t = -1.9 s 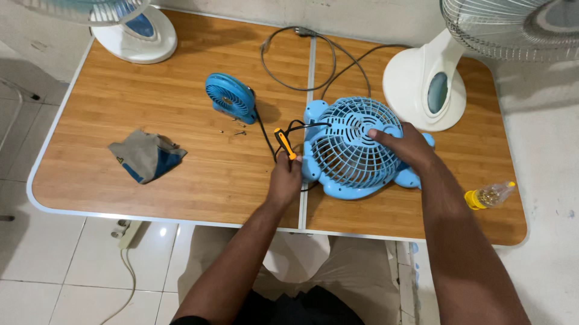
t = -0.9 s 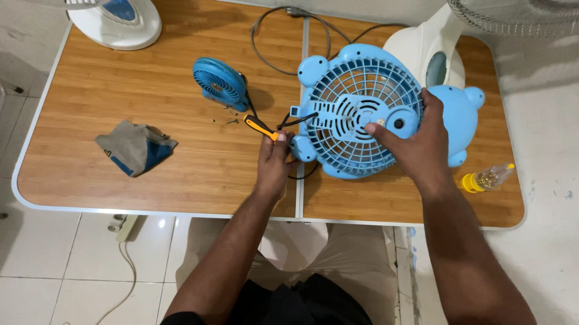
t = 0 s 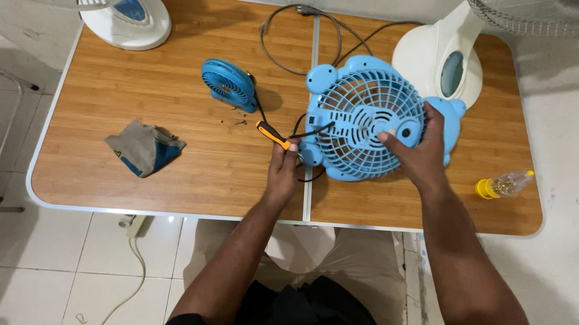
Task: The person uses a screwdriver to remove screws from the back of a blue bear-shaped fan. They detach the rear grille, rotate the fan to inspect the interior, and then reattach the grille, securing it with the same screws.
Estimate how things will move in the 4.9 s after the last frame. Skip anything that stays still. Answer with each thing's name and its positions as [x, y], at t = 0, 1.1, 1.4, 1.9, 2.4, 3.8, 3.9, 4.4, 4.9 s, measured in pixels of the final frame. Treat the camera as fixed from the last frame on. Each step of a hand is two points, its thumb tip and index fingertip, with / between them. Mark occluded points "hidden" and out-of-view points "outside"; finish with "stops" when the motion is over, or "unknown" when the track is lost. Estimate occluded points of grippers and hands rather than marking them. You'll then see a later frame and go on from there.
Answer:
orange and black screwdriver: [277, 137] [320, 143] [324, 151] [326, 149] [322, 162] [320, 161] [316, 164] [320, 160] [321, 160]
left hand: [293, 146]/[299, 141] [317, 163]/[314, 149] [319, 170]/[316, 151] [311, 175]/[316, 153] [313, 174]/[314, 154] [316, 168]/[314, 159] stops
right hand: [381, 135]/[423, 103] [310, 152]/[321, 134] [317, 151]/[328, 141] [321, 150]/[332, 141] [317, 157]/[341, 159] [318, 165]/[325, 153] [318, 168]/[316, 152] [312, 167]/[324, 149] [318, 159]/[332, 156]

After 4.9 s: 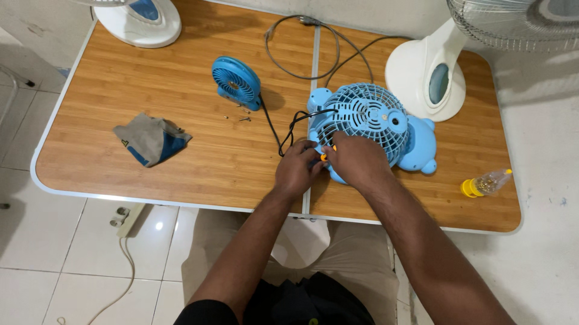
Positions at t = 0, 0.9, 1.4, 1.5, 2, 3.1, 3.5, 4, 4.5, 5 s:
orange and black screwdriver: [327, 153] [325, 156] [323, 160] [325, 159] [331, 154] [333, 156] [335, 155] [339, 150] [327, 158] [324, 155]
left hand: [322, 165]/[318, 157] [318, 170]/[320, 151] [324, 168]/[321, 149] [326, 167]/[323, 150] [326, 164]/[323, 150] [331, 164]/[329, 153] [331, 165]/[329, 152] [330, 161]/[324, 154] [325, 177]/[305, 140] [323, 173]/[306, 145]
right hand: [325, 153]/[337, 151] [331, 153]/[322, 142] [324, 164]/[315, 131] [321, 162]/[318, 131] [335, 158]/[330, 143] [339, 161]/[330, 147] [338, 162]/[331, 147] [336, 160]/[337, 140] [328, 158]/[324, 143] [321, 155]/[328, 135]

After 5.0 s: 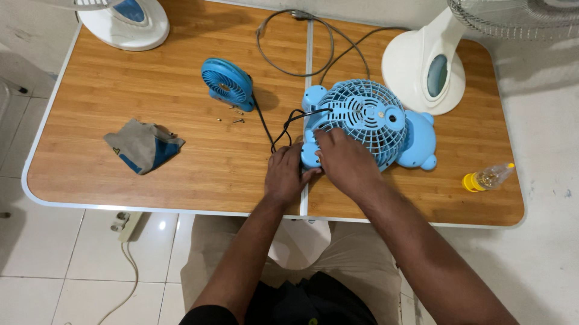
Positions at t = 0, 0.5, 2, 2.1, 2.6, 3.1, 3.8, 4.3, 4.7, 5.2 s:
orange and black screwdriver: [318, 155] [321, 155] [312, 137] [310, 138] hidden hidden [307, 141] [312, 132] [314, 135] [362, 172]
left hand: [319, 172]/[300, 144] [318, 173]/[301, 143] [321, 171]/[302, 141] [321, 172]/[302, 141] [320, 171]/[301, 140] [319, 169]/[299, 143] [310, 164]/[298, 137] [304, 148]/[304, 140] [307, 162]/[297, 138] [326, 176]/[300, 141]
right hand: [315, 155]/[322, 134] [320, 162]/[316, 144] [313, 138]/[312, 126] [310, 139]/[310, 127] [297, 138]/[314, 135] [299, 139]/[314, 138] [310, 146]/[302, 125] [304, 138]/[316, 133] [317, 135]/[317, 122] [374, 170]/[376, 165]

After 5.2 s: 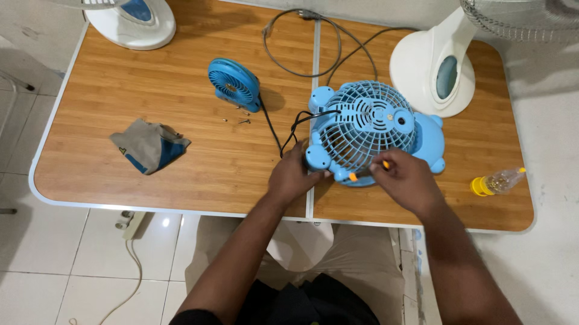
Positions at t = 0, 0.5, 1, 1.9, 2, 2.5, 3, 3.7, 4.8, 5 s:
blue bear-shaped fan: [369, 130] [365, 109] [356, 107] [349, 85] [349, 84] [330, 113] [360, 96] [403, 108] [394, 102] [380, 96]
orange and black screwdriver: [364, 173] [379, 177] [375, 168] stops
left hand: [326, 177]/[301, 141] [314, 137]/[302, 107] [311, 138]/[292, 130] [284, 88]/[297, 94] [279, 92]/[294, 88] [264, 112]/[287, 99] [270, 105]/[291, 106] [281, 124]/[281, 120] [298, 112]/[297, 115] [303, 99]/[304, 104]
right hand: [376, 171]/[378, 165] [384, 190]/[388, 181] [400, 130]/[423, 104] [407, 98]/[445, 71] [404, 102]/[445, 75] [390, 129]/[429, 109] [411, 126]/[455, 109] [446, 138]/[462, 141] [441, 131]/[468, 126] [436, 129]/[474, 115]

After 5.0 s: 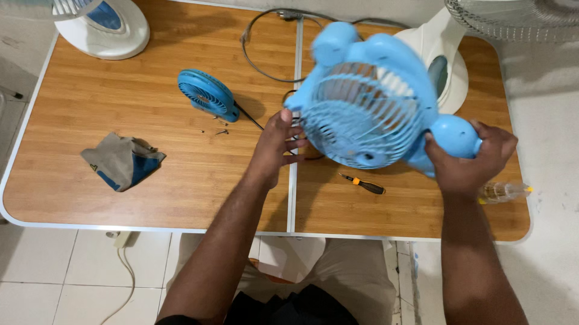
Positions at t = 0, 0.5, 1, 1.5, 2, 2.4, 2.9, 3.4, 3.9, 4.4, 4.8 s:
blue bear-shaped fan: [369, 108] [340, 97] [346, 78] [331, 83] [369, 76] [381, 94] [344, 108] [339, 101] [307, 57] [303, 36] [293, 39]
left hand: [283, 116]/[290, 115] [234, 96]/[282, 73] [220, 82]/[269, 53] [244, 96]/[274, 75] [310, 102]/[282, 79] [289, 99]/[280, 83] [298, 137]/[274, 119] [288, 133]/[284, 115] [243, 97]/[260, 80] [243, 83]/[245, 61] [242, 85]/[248, 68]
right hand: [431, 142]/[472, 129] [417, 137]/[488, 133] [452, 146]/[550, 128] [423, 134]/[488, 99] [429, 132]/[473, 105] [431, 147]/[451, 130] [398, 152]/[409, 137] [395, 140]/[401, 128] [444, 94]/[423, 89] [341, 119]/[340, 110] [338, 138]/[339, 133]

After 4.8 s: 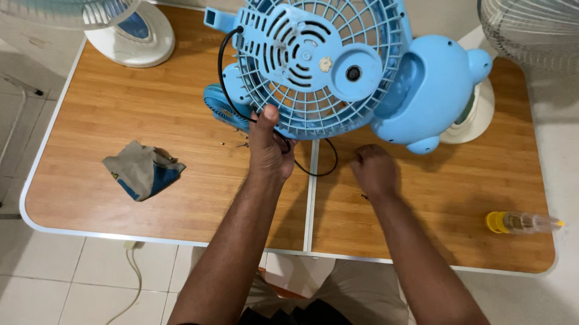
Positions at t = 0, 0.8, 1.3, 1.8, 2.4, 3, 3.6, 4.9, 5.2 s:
blue bear-shaped fan: [326, 65] [349, 70] [366, 77] [354, 97] [364, 147] [372, 156] [388, 154] [393, 151] [393, 151]
orange and black screwdriver: [364, 195] [364, 195] [364, 195] [364, 195] [364, 195] [364, 195] [364, 195] [364, 195] [389, 218]
left hand: [272, 110]/[275, 89] [286, 124]/[292, 97] [299, 131]/[299, 107] [303, 142]/[296, 113] [334, 167]/[316, 164] [353, 179]/[331, 168] [303, 186]/[306, 155] [298, 188]/[279, 159] [348, 137]/[314, 112]
right hand: [358, 159]/[358, 153] [298, 160]/[299, 140] [246, 154]/[249, 150] [352, 216]/[349, 205] [402, 209]/[415, 181] [402, 207]/[412, 187] [418, 204]/[426, 185] [400, 213]/[414, 196] [392, 226]/[395, 211]

